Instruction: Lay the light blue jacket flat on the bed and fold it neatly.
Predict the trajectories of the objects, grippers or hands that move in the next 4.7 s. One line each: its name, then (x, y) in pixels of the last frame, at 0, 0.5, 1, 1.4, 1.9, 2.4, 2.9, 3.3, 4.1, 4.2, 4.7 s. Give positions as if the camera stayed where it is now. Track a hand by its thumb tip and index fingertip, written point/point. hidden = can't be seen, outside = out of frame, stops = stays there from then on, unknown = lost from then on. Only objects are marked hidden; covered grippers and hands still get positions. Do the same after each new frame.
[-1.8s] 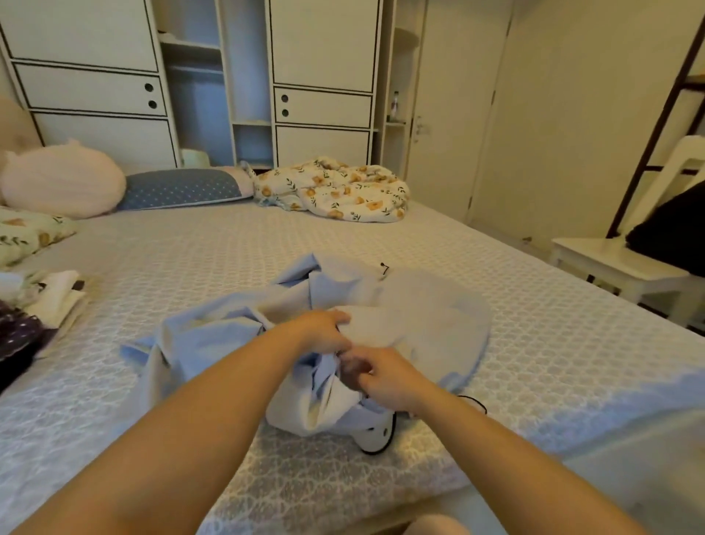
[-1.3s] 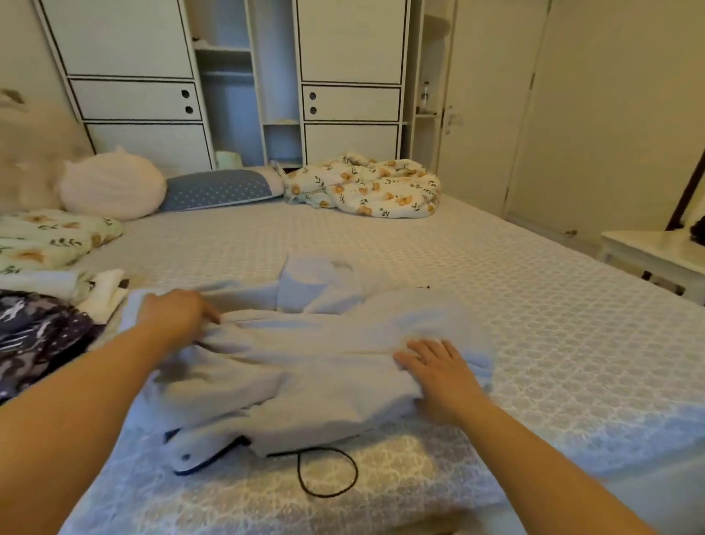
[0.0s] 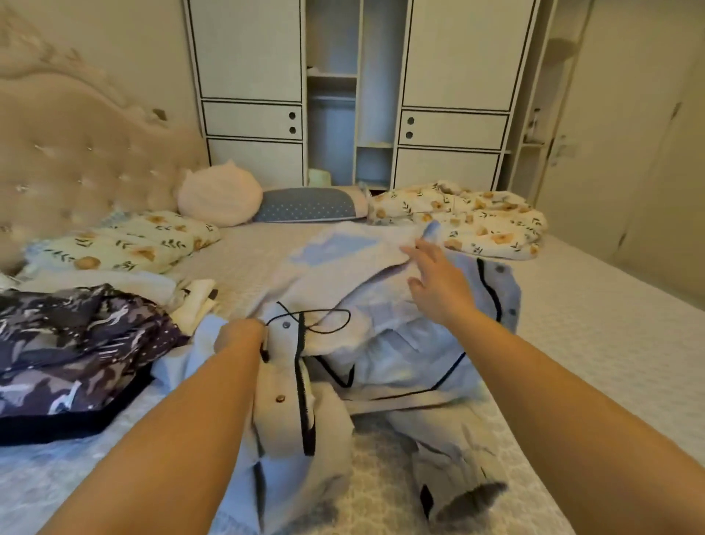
light blue hooded jacket: (352, 359) (349, 376) (349, 379) (346, 384) (330, 381) (330, 382) (327, 372) (324, 385) (314, 408) (307, 400) (339, 387)
left hand: (257, 343)/(246, 339) (273, 312)/(253, 310) (306, 353)/(308, 327) (307, 359)/(297, 331) (293, 311)/(261, 299) (325, 359)/(286, 325) (311, 346)/(291, 325) (323, 311)/(320, 316) (276, 315)/(272, 317) (263, 305)/(253, 310) (295, 271)/(286, 283)
right hand: (413, 276)/(405, 246) (464, 328)/(498, 317) (475, 339)/(500, 319) (478, 338)/(481, 338) (340, 381)/(333, 387) (374, 304)/(368, 298) (372, 293)/(372, 300) (360, 371)/(348, 360) (352, 369)/(378, 370) (375, 327)/(393, 348) (384, 240)/(397, 266)

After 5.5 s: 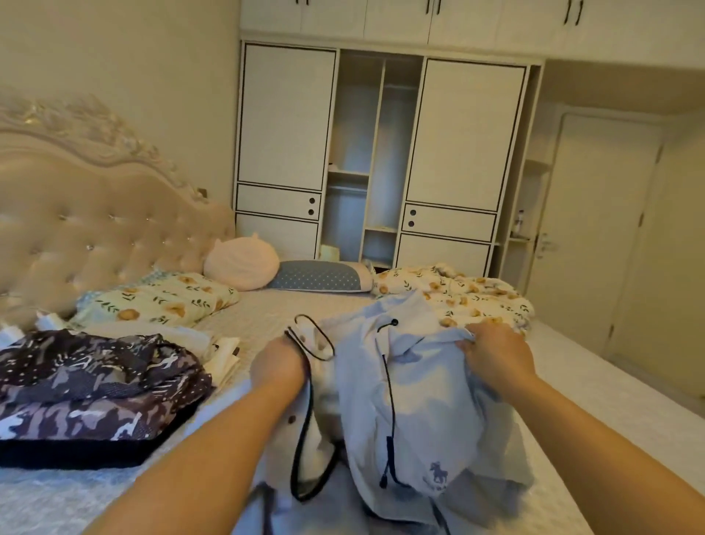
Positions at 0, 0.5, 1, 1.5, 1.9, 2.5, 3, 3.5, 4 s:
light blue hooded jacket: (380, 425) (408, 219) (401, 270) (421, 263) (422, 210) (443, 104) (387, 289) (374, 394) (380, 412)
left hand: (288, 346)/(290, 352) (361, 54)/(324, 42) (353, 168)/(346, 199) (278, 124)/(280, 138) outside/(262, 23) outside (369, 219)/(345, 186) (368, 390)/(354, 376) (377, 450)/(362, 431)
right hand: (467, 334)/(471, 349) (578, 106)/(573, 112) (548, 170)/(543, 177) (603, 197)/(597, 203) (672, 65)/(652, 74) outside (406, 233)/(439, 212) (385, 396)/(392, 385) (397, 461)/(407, 440)

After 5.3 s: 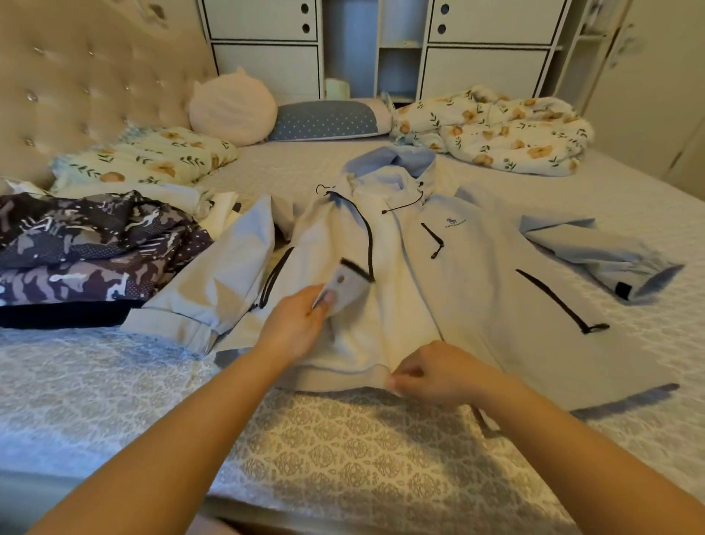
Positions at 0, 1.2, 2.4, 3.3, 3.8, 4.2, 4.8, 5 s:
left hand: (330, 293)/(336, 298) (351, 317)/(356, 322) (250, 338)/(249, 339) (281, 353)/(262, 361) (247, 357)/(244, 330) (417, 363)/(407, 331) (456, 405)/(438, 345) (449, 393)/(443, 346)
right hand: (384, 378)/(413, 395) (377, 337)/(385, 329) (417, 304)/(432, 304) (425, 322)/(448, 312) (408, 314)/(428, 314) (433, 299)/(443, 310) (543, 321)/(561, 310) (573, 339)/(594, 353)

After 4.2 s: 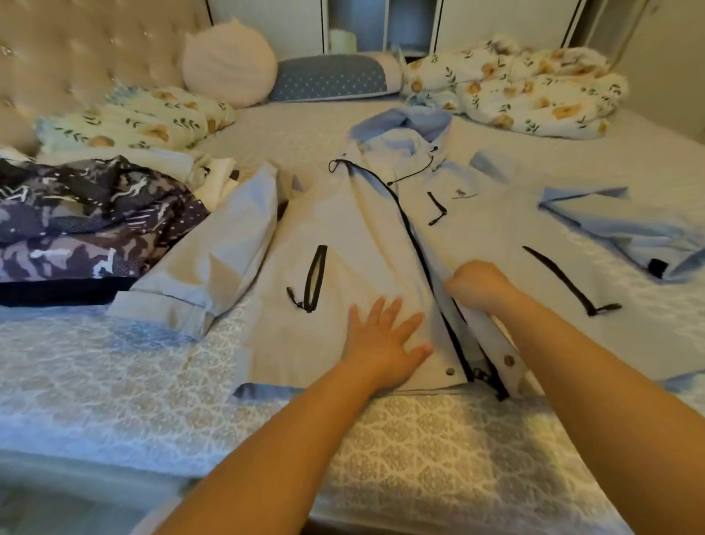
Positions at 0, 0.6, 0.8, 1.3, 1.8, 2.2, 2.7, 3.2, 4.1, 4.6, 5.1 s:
light blue hooded jacket: (419, 265) (406, 261) (408, 264) (426, 285) (425, 312) (426, 297) (407, 282) (403, 239) (408, 241) (404, 239) (417, 251)
left hand: (428, 345)/(417, 310) (469, 391)/(451, 326) (462, 377)/(457, 327) (421, 400)/(441, 380) (429, 301)/(432, 287) (415, 259)/(416, 256) (415, 241)/(389, 218) (389, 179)/(380, 179) (411, 198)/(410, 188) (415, 175)/(415, 165) (460, 214)/(450, 193)
right hand: (447, 277)/(458, 289) (566, 301)/(587, 288) (598, 320)/(620, 335) (656, 409)/(665, 436) (579, 337)/(593, 335) (504, 257)/(508, 247) (445, 237)/(452, 227) (428, 190)/(447, 190) (445, 180)/(443, 193) (414, 197)/(412, 197) (536, 234)/(539, 219)

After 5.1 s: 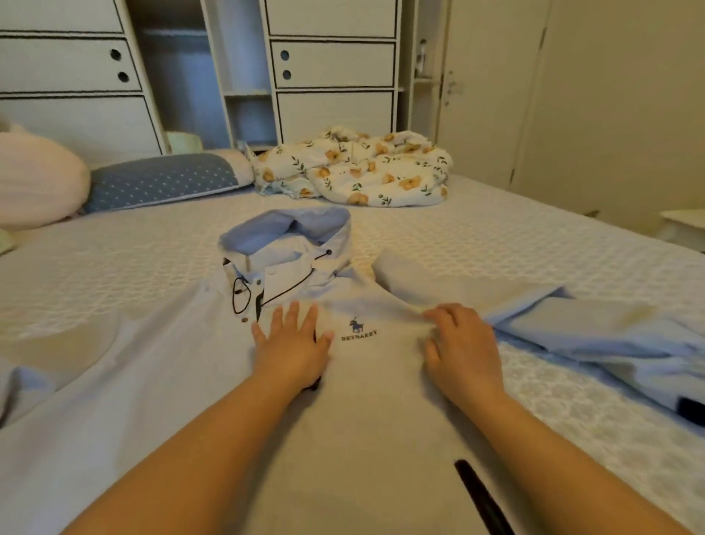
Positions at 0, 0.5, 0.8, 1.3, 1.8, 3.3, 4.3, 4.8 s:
light blue hooded jacket: (275, 403) (350, 352) (380, 332) (365, 335) (411, 342) (187, 386) (255, 364) (265, 375)
left hand: (326, 328)/(309, 301) (501, 323)/(496, 304) (492, 235)/(485, 217) (592, 380)/(577, 347) outside/(692, 341) (24, 277)/(29, 258) (396, 329)/(379, 296) (356, 330)/(348, 303)
right hand: (424, 339)/(422, 316) (659, 335)/(679, 344) outside outside outside (195, 411)/(221, 355) (395, 287)/(395, 298) (433, 274)/(434, 272)

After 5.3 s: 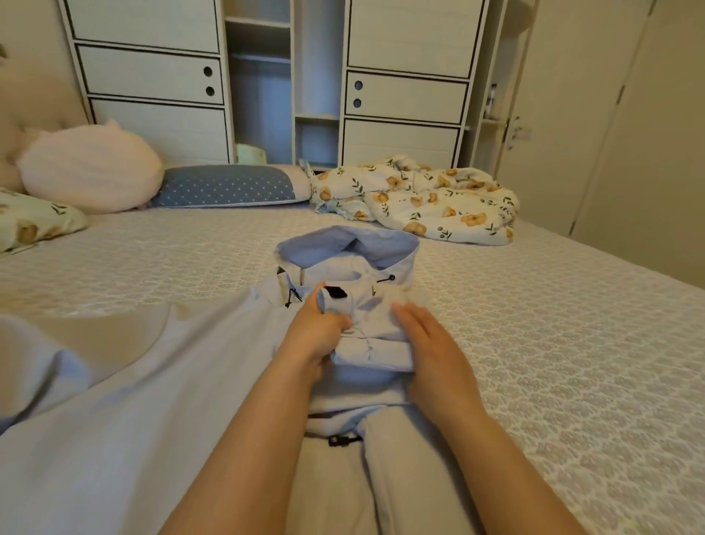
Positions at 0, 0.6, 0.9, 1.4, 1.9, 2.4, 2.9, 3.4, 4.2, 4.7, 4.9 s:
light blue hooded jacket: (275, 408) (284, 407) (281, 411) (280, 417) outside hidden hidden hidden hidden outside outside
left hand: (346, 320)/(335, 284) (360, 322)/(345, 275) (342, 312)/(315, 269) (377, 345)/(378, 319) outside unknown
right hand: (410, 357)/(393, 298) (408, 316)/(425, 313) (408, 343)/(432, 352) (390, 350)/(393, 325) outside unknown

